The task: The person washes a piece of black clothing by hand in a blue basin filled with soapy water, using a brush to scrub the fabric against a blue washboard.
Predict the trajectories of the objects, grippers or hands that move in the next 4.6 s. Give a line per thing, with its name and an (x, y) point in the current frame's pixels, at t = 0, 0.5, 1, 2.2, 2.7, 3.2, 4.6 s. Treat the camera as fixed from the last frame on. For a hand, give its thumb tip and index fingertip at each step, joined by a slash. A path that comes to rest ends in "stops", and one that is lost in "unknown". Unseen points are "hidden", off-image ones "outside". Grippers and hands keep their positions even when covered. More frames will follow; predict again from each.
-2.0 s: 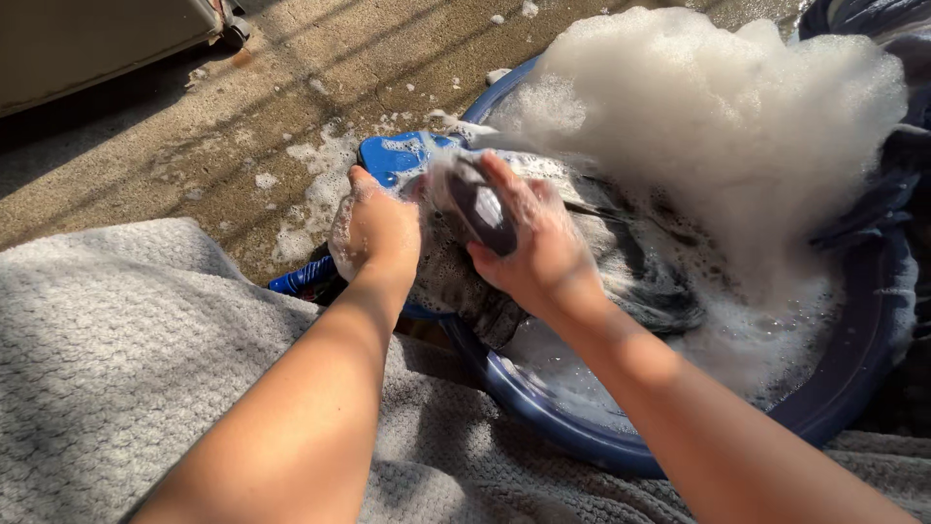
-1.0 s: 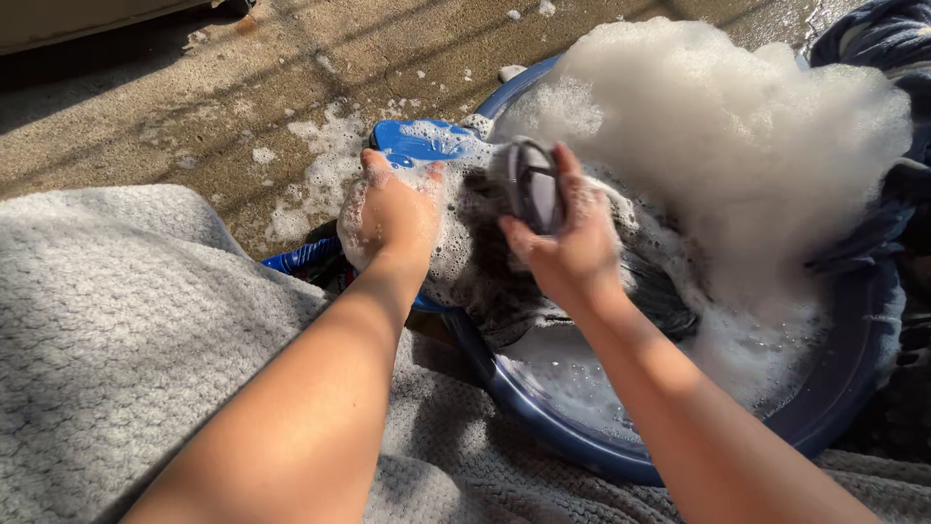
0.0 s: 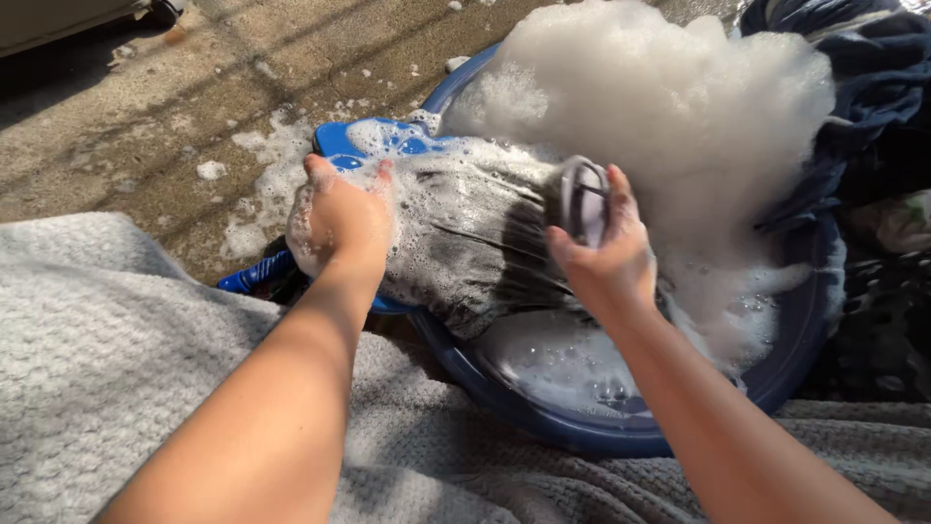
black garment: (495, 240) (507, 250) (545, 262) (644, 307) (681, 385) (705, 308) (486, 221)
gray scrub brush: (582, 204) (648, 238) (719, 259) (780, 286) (845, 259) outside (583, 188)
left hand: (384, 172)/(312, 168) (403, 179)/(337, 179) (414, 180)/(344, 176) (675, 263)/(656, 253) (698, 333)/(720, 261) (618, 228)/(628, 223) (373, 152)/(353, 166)
right hand: (557, 251)/(615, 190) (615, 264)/(691, 227) (672, 259)/(741, 218) (749, 291)/(764, 295) (919, 285)/(811, 247) outside (548, 223)/(573, 143)

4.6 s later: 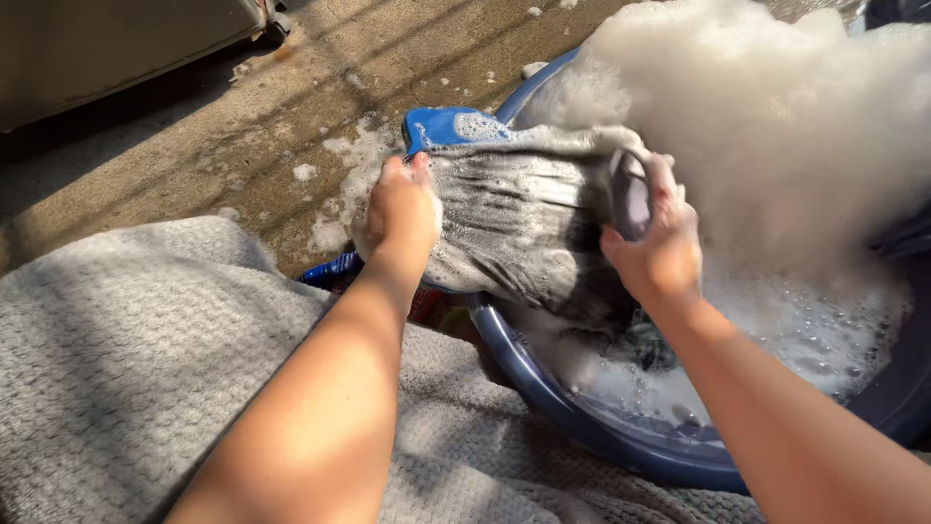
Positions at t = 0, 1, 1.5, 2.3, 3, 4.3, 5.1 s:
black garment: (527, 226) (586, 222) (582, 227) (538, 260) (588, 302) (538, 217) (577, 221)
gray scrub brush: (627, 194) (447, 174) (447, 193) (702, 262) (680, 347) (708, 219) (783, 250)
left hand: (419, 158)/(399, 171) (410, 151)/(395, 178) (394, 158)/(379, 180) (405, 171)/(381, 184) (529, 261)/(495, 262) (387, 182)/(374, 166) (424, 176)/(404, 182)
right hand: (589, 229)/(618, 149) (489, 222)/(488, 136) (500, 224)/(528, 140) (680, 289)/(746, 229) (709, 389)/(677, 370) (666, 241)/(746, 176) (753, 269)/(842, 252)

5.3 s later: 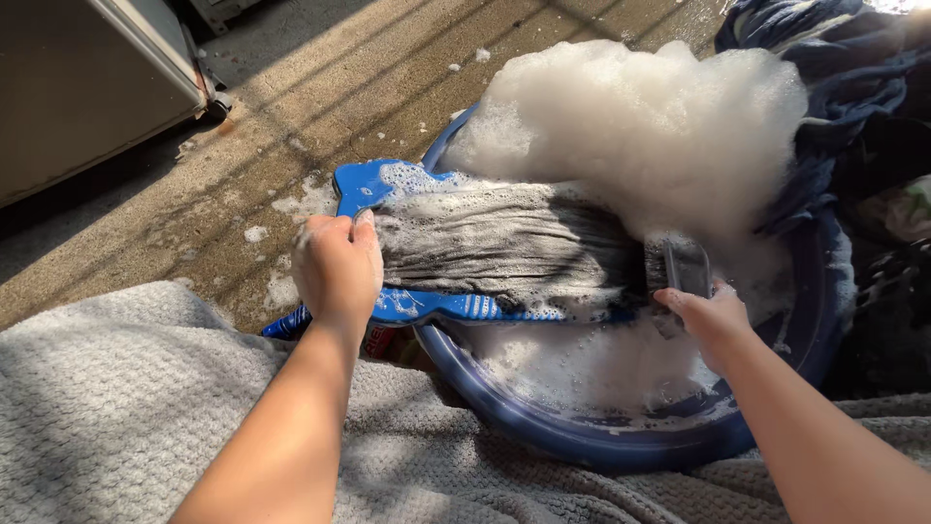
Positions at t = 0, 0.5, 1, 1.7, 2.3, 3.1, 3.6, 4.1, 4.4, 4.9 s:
black garment: (512, 247) (543, 262) (550, 291) (554, 257) (473, 246) (466, 256) (472, 260) (465, 260) (485, 272) (546, 285)
gray scrub brush: (678, 274) (858, 221) (755, 255) (788, 199) (614, 254) (552, 219) (578, 232) (552, 240) (667, 305) (700, 283)
left hand: (368, 217)/(362, 243) (287, 125)/(304, 127) (421, 156)/(431, 166) (363, 156)/(385, 159) (336, 159)/(343, 172) (364, 203)/(343, 222) (364, 220)/(344, 223) (361, 225)/(345, 227) (355, 228)/(345, 231) (512, 205)/(472, 211)
right hand: (662, 290)/(693, 278) (830, 277)/(837, 255) (769, 287)/(764, 264) (776, 222)/(768, 218) (600, 287)/(616, 220) (549, 257)/(592, 193) (553, 262)/(607, 208) (552, 280)/(593, 222) (644, 327)/(688, 259) (674, 299)/(712, 290)

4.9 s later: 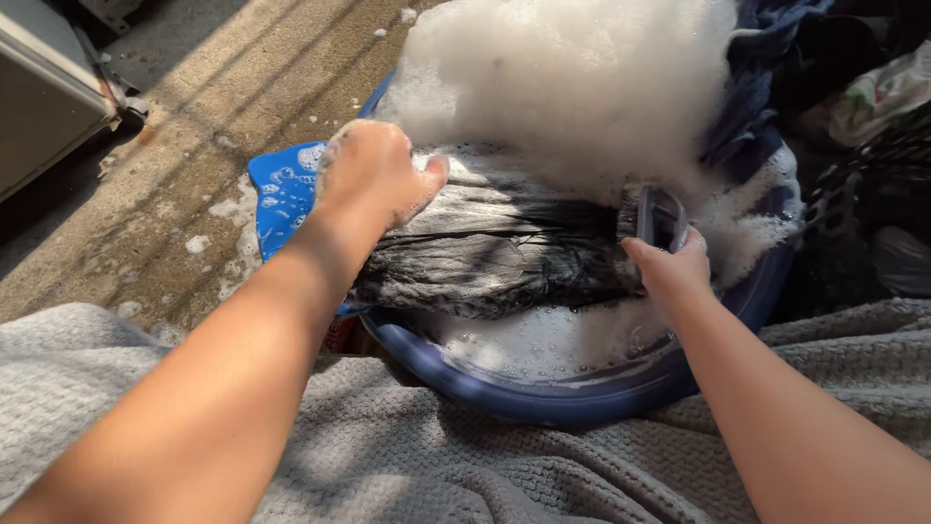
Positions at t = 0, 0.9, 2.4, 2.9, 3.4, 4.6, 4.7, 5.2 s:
black garment: (487, 247) (485, 268) (417, 249) (425, 244) (480, 219) (519, 244) (514, 232) (507, 279)
gray scrub brush: (652, 221) (666, 206) (442, 200) (477, 211) (418, 233) (747, 201) (768, 194) (699, 160)
left hand: (436, 170)/(397, 182) (422, 168)/(399, 160) (326, 215)/(239, 167) (334, 216)/(234, 172) (331, 211)/(228, 172) (439, 126)/(439, 140) (356, 109)/(369, 106) (380, 186)/(430, 205)
right hand: (627, 242)/(666, 227) (635, 225)/(677, 207) (466, 247)/(455, 171) (497, 254)/(497, 179) (455, 273)/(445, 194) (756, 219)/(725, 209) (777, 208)/(749, 197) (711, 184)/(707, 174)

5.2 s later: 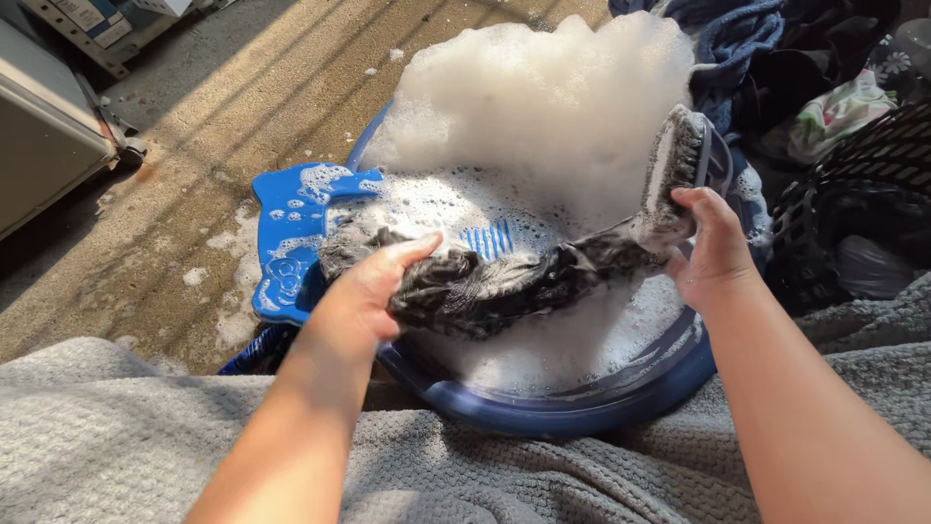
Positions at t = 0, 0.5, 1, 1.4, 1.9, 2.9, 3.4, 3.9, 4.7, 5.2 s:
black garment: (509, 284) (460, 265) (437, 265) (496, 240) (503, 241) (471, 268) (562, 286) (459, 297) (535, 336) (464, 202)
gray scrub brush: (681, 172) (642, 202) (532, 223) (359, 226) (404, 239) (610, 246) (620, 226) (545, 335) (609, 290) (598, 101)
left hand: (393, 200)/(437, 217) (313, 215)/(298, 221) (306, 213)/(277, 244) (306, 214)/(273, 246) (305, 215)/(271, 250) (374, 233)/(330, 209) (531, 307)/(514, 310) (464, 306)/(461, 306) (509, 300)/(509, 303) (366, 107)/(371, 76)
right hand: (693, 193)/(689, 185) (622, 210)/(630, 212) (522, 251)/(531, 181) (405, 267)/(390, 186) (448, 279)/(447, 199) (605, 262)/(631, 256) (632, 246)/(622, 236) (581, 365)/(582, 344) (625, 298)/(616, 310) (612, 138)/(610, 150)

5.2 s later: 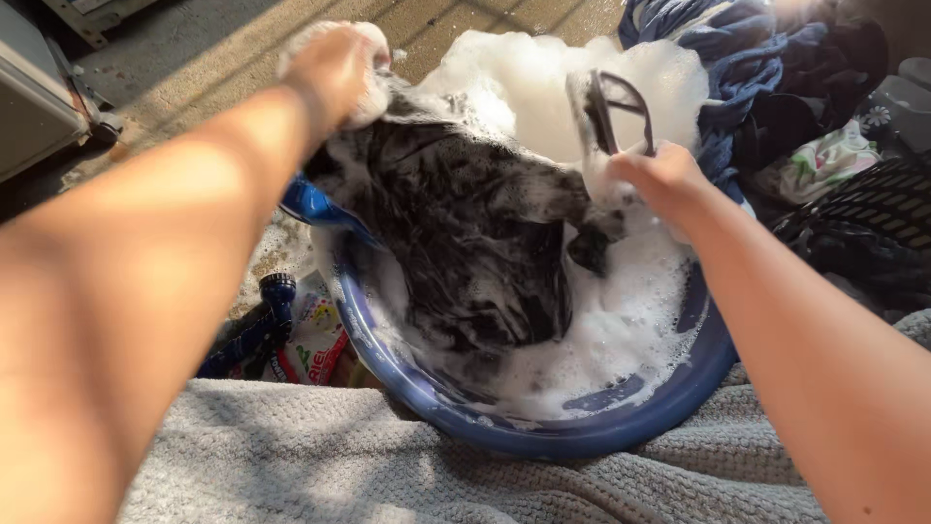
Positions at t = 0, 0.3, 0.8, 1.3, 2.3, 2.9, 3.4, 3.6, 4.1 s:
black garment: (465, 218) (455, 227) (491, 232) (487, 255) (477, 241) (466, 237) (421, 251) (403, 256) (461, 240)
gray scrub brush: (608, 128) (562, 209) (373, 217) (618, 267) (333, 195) (349, 222) (576, 264) (561, 314) (327, 225)
blue plastic washboard: (313, 201) (313, 201) (305, 169) (305, 213) (303, 318) stops
left hand: (374, 113)/(380, 81) (369, 200)/(303, 117) (348, 231)/(301, 175) (411, 233)/(358, 207) (270, 203)/(281, 228) (295, 219)/(255, 243) (296, 215)/(250, 241) (289, 217)/(244, 245) (295, 216)/(258, 234)
right hand: (620, 166)/(615, 177) (558, 237)/(570, 237) (395, 262)/(402, 186) (595, 282)/(647, 249) (365, 241)/(368, 153) (384, 259)/(384, 185) (566, 279)/(581, 270) (561, 331)/(569, 333) (354, 272)/(359, 177)

